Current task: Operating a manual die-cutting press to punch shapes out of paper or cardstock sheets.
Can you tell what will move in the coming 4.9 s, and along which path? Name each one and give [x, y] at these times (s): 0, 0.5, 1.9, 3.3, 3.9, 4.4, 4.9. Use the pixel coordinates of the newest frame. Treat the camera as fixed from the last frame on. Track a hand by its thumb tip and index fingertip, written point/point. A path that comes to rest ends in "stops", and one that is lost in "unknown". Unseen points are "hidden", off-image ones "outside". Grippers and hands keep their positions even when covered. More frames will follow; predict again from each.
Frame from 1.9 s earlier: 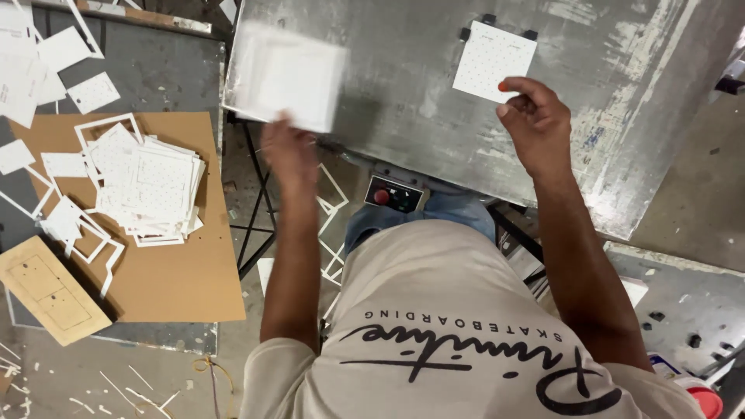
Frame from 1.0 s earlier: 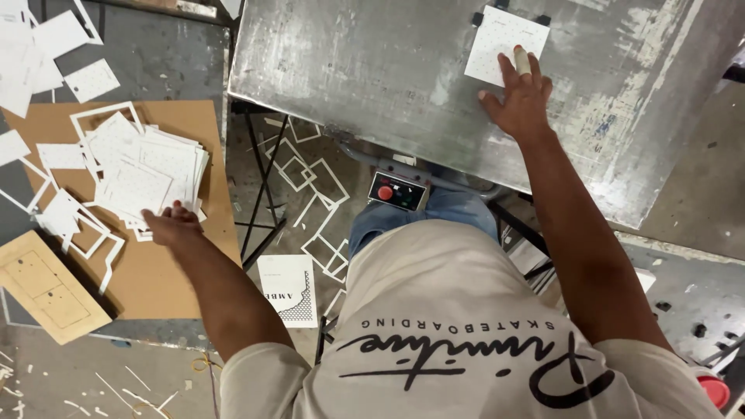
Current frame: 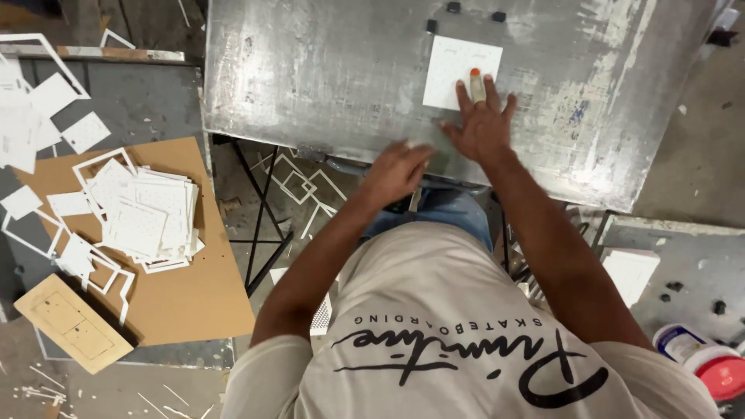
white card sheet: [462, 74] [443, 132] [150, 207] [151, 193] hidden hidden hidden
white card sheet: hidden hidden [628, 262] [472, 61] [464, 43] [473, 36] hidden
left hand: [424, 168]/[432, 149] [443, 190]/[453, 144] [196, 209]/[171, 202] [399, 228]/[392, 211] [401, 226]/[391, 204] [398, 226]/[390, 211] [372, 215]/[369, 205]
right hand: [442, 123]/[462, 84] [503, 143]/[513, 112] [596, 259]/[662, 260] [475, 101]/[464, 76] [471, 86]/[457, 58] [450, 66]/[480, 21] unknown

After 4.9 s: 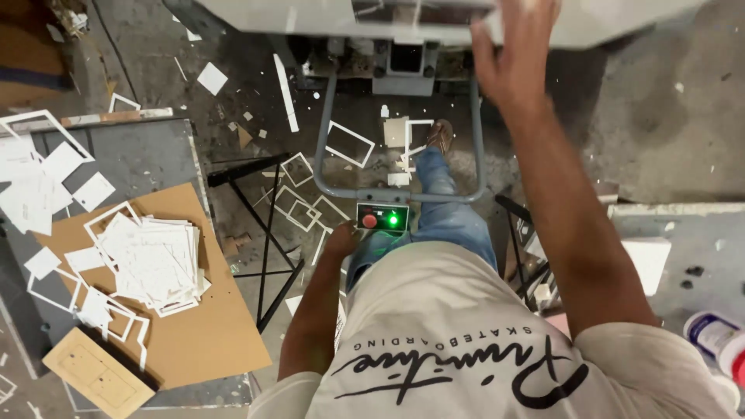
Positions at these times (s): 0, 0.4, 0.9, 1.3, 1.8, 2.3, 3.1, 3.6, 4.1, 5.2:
white card sheet: hidden hidden hidden hidden [441, 68] [394, 174] [156, 263] [159, 256] [159, 256] hidden
white card sheet: hidden hidden [643, 288] [711, 272] [668, 124] [437, 78] [433, 57] hidden hidden [442, 23]
white card sheet: hidden hidden hidden hidden hidden hidden hidden hidden [645, 269] outside
left hand: [362, 232]/[358, 222] [346, 231]/[342, 222] [355, 218]/[349, 208] [391, 173]/[395, 158] [463, 111]/[456, 64] [391, 194]/[403, 175] [187, 259]/[144, 263] [261, 235]/[235, 225] [323, 224]/[318, 209] [473, 59]/[470, 13]

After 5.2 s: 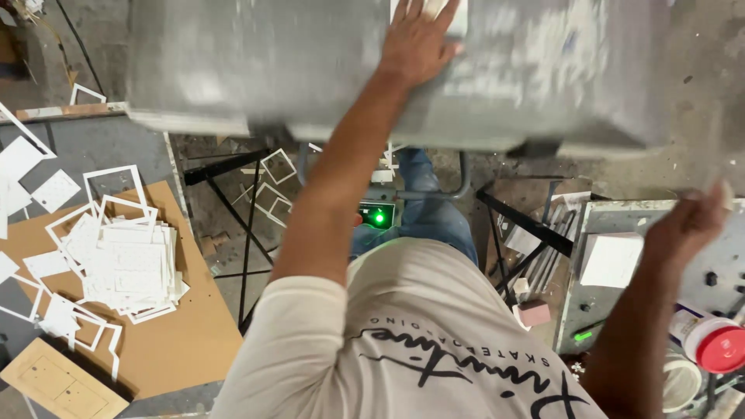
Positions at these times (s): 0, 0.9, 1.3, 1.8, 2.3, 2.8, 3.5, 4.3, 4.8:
white card sheet: [428, 14] [304, 170] [115, 248] [133, 257] [133, 257] hidden hidden hidden hidden
white card sheet: [719, 149] [406, 62] [407, 66] hidden hidden hidden hidden [366, 170] [109, 230]
white card sheet: hidden hidden hidden hidden [613, 261] [610, 264] [733, 184] [414, 69] [411, 62]
left hand: [459, 51]/[456, 5] [297, 198]/[304, 164] [134, 251]/[109, 244] [192, 236]/[155, 232] [297, 222]/[290, 208] [297, 208]/[294, 194] [469, 25]/[465, 12] [362, 196]/[374, 172] [121, 236]/[106, 223]
right hand: [700, 192]/[699, 175] [413, 98]/[403, 73] [400, 107]/[409, 64] [490, 24]/outside [567, 263]/[616, 264] [586, 277]/[594, 276] [716, 224]/[718, 224] [425, 103]/[416, 84] [429, 96]/[410, 73]

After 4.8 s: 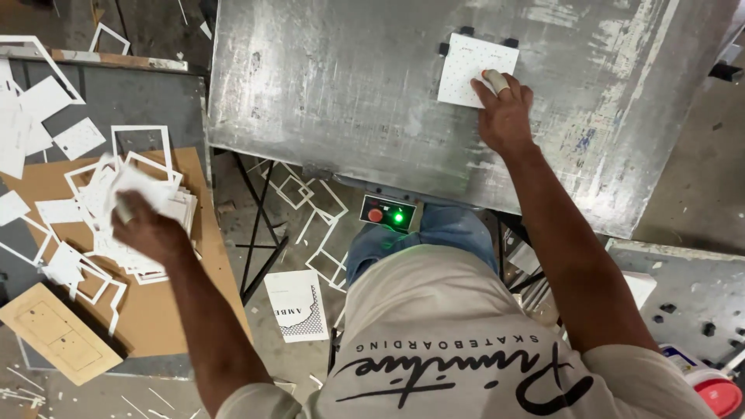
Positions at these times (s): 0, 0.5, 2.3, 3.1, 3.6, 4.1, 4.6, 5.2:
white card sheet: [140, 196] [146, 224] [146, 224] hidden hidden hidden hidden hidden
white card sheet: [477, 72] hidden hidden [411, 178] [131, 205] [154, 219] [162, 219] hidden
white card sheet: hidden hidden outside [487, 92] [477, 82] hidden hidden hidden
left hand: [151, 203]/[137, 189] [202, 216]/[162, 203] unknown
right hand: [488, 109]/[474, 83] outside/[589, 7] [739, 274]/outside [486, 125]/[480, 104] [474, 119]/[476, 88] unknown

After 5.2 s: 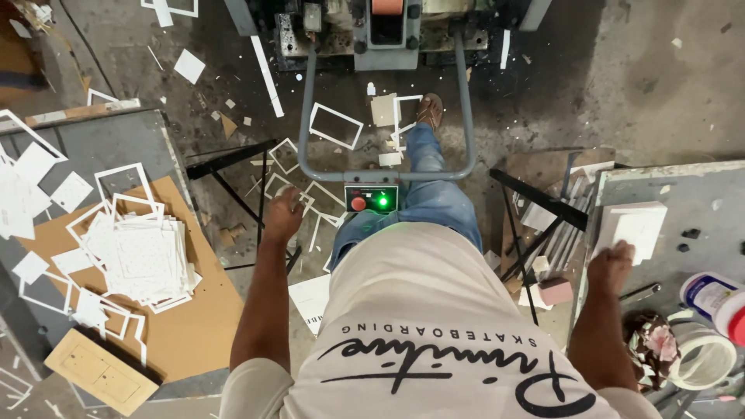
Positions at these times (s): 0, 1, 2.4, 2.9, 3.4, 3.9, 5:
white card sheet: hidden [400, 57] [144, 259] [141, 258] hidden hidden hidden
white card sheet: [634, 233] [600, 72] hidden hidden hidden hidden [376, 169]
white card sheet: hidden hidden hidden hidden [639, 237] [725, 222] [405, 55]
left hand: [300, 204]/[297, 187] [442, 108]/[416, 54] [166, 256]/[133, 259] [280, 221]/[272, 205] [297, 212]/[293, 196] [328, 154]/[329, 134] [367, 192]/[380, 169]
right hand: [615, 246]/[624, 241] [609, 126]/[599, 126] unknown

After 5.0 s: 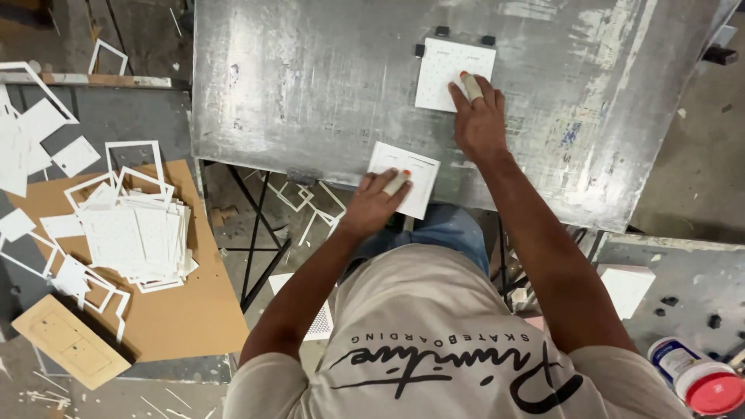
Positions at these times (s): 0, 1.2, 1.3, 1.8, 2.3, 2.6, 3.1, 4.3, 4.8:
white card sheet: [402, 179] [110, 234] [110, 234] hidden hidden hidden hidden hidden hidden
white card sheet: [455, 76] hidden hidden hidden hidden hidden [447, 91] [122, 230] [111, 238]
white card sheet: hidden hidden hidden [622, 289] [679, 300] [644, 246] [559, 111] [450, 58] hidden
left hand: [390, 201]/[408, 180] [215, 221]/[194, 208] [247, 219]/[235, 204] [297, 216]/[295, 200] [316, 186]/[317, 168] [441, 98]/[463, 74] [471, 149]/[457, 90] [131, 232]/[106, 225] [214, 221]/[188, 210]
right hand: [463, 110]/[454, 87] [598, 187]/[640, 174] [576, 232]/[633, 226] [594, 291]/[595, 295] [669, 317]/[656, 319] [743, 268]/[739, 266] [563, 142]/[565, 123] [434, 94]/[456, 47] [542, 101]/[569, 73]

